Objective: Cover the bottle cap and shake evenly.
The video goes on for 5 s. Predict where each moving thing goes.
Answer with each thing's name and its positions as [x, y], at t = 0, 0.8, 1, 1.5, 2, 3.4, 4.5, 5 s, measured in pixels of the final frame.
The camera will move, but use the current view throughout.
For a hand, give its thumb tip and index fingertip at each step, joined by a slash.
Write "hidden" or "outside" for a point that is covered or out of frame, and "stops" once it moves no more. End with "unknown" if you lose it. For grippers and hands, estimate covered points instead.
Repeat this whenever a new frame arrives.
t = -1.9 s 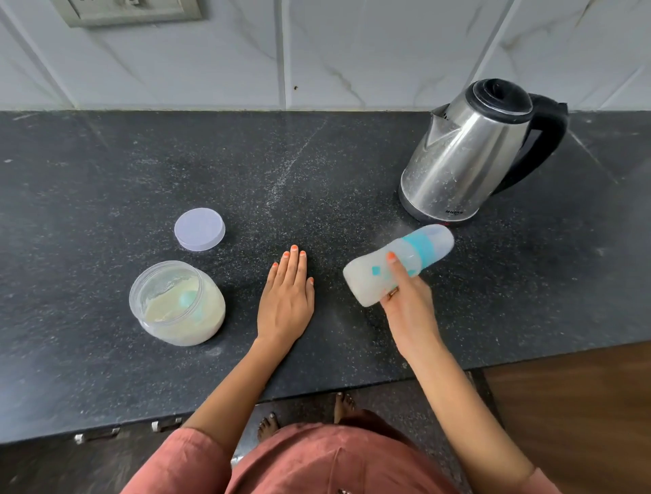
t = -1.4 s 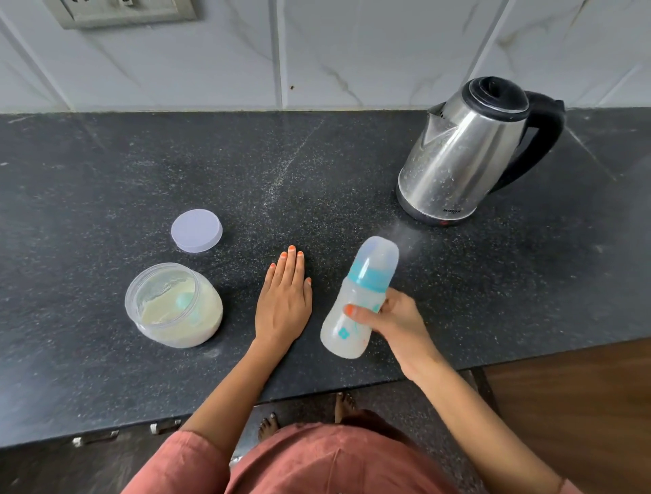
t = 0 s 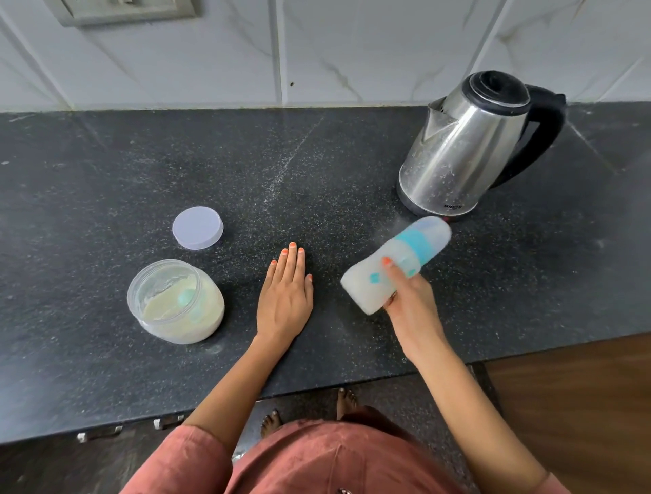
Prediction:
baby bottle with blue collar: [396, 265] [363, 295] [401, 261] [391, 272] [359, 295] [380, 272] [385, 270] [385, 267]
right hand: [383, 262]/[381, 250] [351, 304]/[351, 289] [397, 250]/[396, 243] [380, 265]/[381, 258] [345, 303]/[349, 290] [367, 273]/[368, 261] [387, 259]/[373, 251] [378, 278]/[375, 257]

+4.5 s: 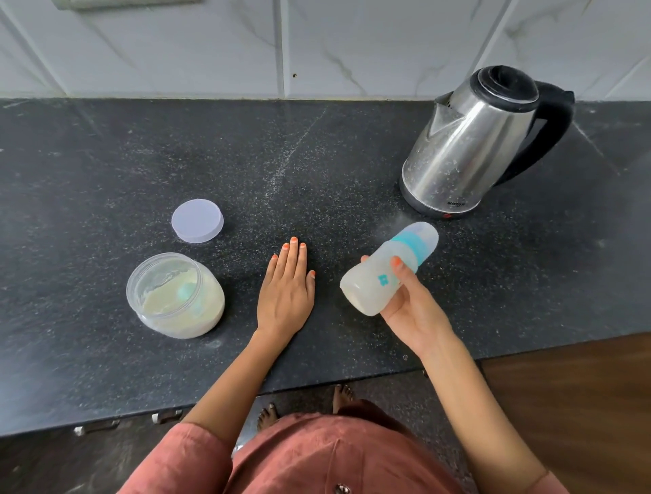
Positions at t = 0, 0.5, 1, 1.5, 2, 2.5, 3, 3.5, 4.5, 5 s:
baby bottle with blue collar: [390, 269] [389, 266] [400, 264] [405, 251] [382, 273] [407, 248] [364, 286] [384, 264] [367, 285] [368, 280]
right hand: [391, 258]/[377, 249] [382, 276]/[379, 256] [386, 278]/[391, 256] [401, 253]/[396, 239] [378, 280]/[374, 263] [400, 251]/[396, 239] [356, 295]/[357, 278] [383, 265]/[377, 254] [368, 288]/[358, 273] [364, 282]/[358, 268]

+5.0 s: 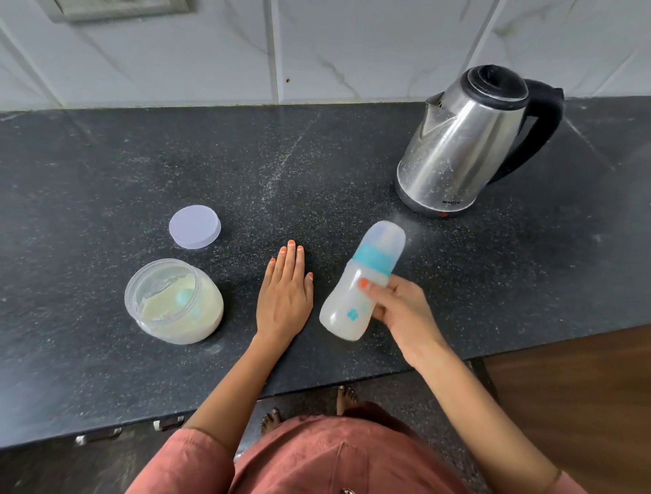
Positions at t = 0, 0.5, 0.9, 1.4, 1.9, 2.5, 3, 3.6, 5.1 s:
baby bottle with blue collar: [363, 281] [401, 252] [409, 248] [388, 267] [358, 295] [396, 255] [366, 283] [388, 261] [387, 262]
right hand: [360, 283]/[353, 270] [409, 246]/[397, 238] [411, 241]/[405, 234] [385, 265]/[380, 256] [351, 303]/[350, 287] [392, 251]/[389, 245] [360, 284]/[358, 274] [389, 256]/[384, 249] [388, 257]/[382, 250]

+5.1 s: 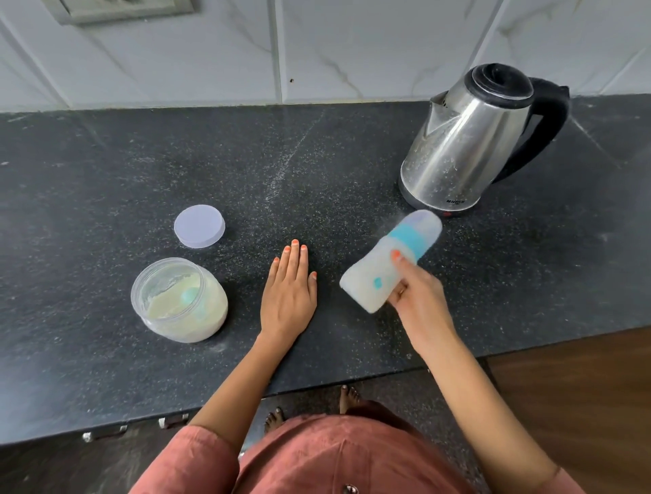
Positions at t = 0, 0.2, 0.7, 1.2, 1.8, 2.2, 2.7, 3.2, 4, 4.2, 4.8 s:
baby bottle with blue collar: [391, 261] [364, 284] [362, 284] [400, 252] [358, 291] [367, 285] [405, 257] [367, 281] [364, 229] [352, 202] [313, 167]
left hand: [310, 270]/[299, 242] [309, 273]/[298, 245] [310, 271]/[300, 243] [309, 272]/[298, 245] [309, 272]/[298, 243] [310, 271]/[299, 242] [309, 272]/[299, 244] [309, 273]/[298, 245] [312, 274]/[301, 244] [313, 274]/[303, 245] [310, 274]/[301, 257]
right hand: [392, 256]/[386, 249] [365, 284]/[355, 271] [360, 286]/[354, 276] [401, 245]/[395, 241] [360, 294]/[351, 282] [367, 285]/[360, 276] [404, 250]/[398, 245] [365, 280]/[361, 272] [350, 240]/[358, 221] [337, 218]/[347, 194] [305, 182]/[314, 159]

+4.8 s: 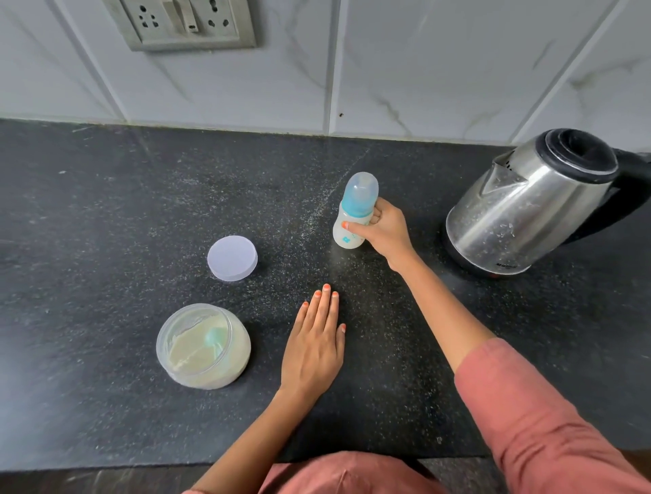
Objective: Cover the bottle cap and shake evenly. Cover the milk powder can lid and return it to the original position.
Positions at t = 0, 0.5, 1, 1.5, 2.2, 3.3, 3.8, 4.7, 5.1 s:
clear milk powder jar: [204, 346] [204, 346] [204, 346] [204, 346] [200, 347] [196, 349] [190, 355] [188, 356] [185, 356]
round lavender lid: [232, 258] [232, 258] [232, 258] [232, 258] [226, 259] [174, 338] [178, 344] stops
left hand: [340, 325]/[331, 302] [338, 322]/[329, 296] [339, 316]/[329, 285] [318, 314]/[303, 272] [218, 393]/[198, 297] [207, 388]/[202, 302] [206, 388]/[199, 308] stops
right hand: [345, 226]/[357, 202] [334, 225]/[347, 203] [358, 252]/[361, 234] [319, 271]/[315, 264] [217, 277]/[223, 232] [159, 368]/[156, 298] [159, 369]/[164, 307] [147, 366]/[197, 298] [160, 366]/[170, 300]

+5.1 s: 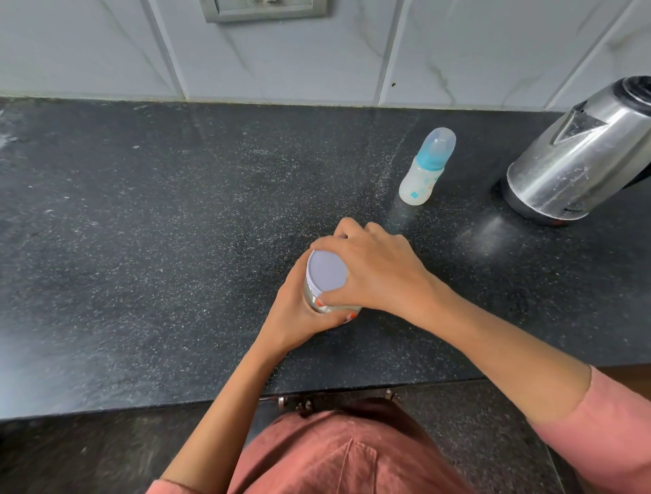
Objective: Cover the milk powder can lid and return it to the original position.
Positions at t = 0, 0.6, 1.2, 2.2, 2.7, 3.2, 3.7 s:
clear milk powder jar: [334, 286] [332, 287] [333, 289] [334, 287] [337, 292] [320, 235] [308, 173]
round lavender lid: [337, 271] [335, 271] [337, 270] [335, 270] [341, 272] [321, 206] [310, 136]
left hand: [355, 313]/[334, 248] [356, 312]/[332, 246] [356, 312]/[331, 246] [355, 312]/[336, 247] [360, 329]/[332, 250] [338, 266]/[311, 203] [322, 193]/[298, 142]
right hand: [316, 294]/[310, 240] [308, 288]/[317, 235] [305, 291]/[324, 234] [316, 302]/[310, 238] [327, 312]/[325, 243] [326, 237]/[333, 195] [315, 178]/[322, 140]

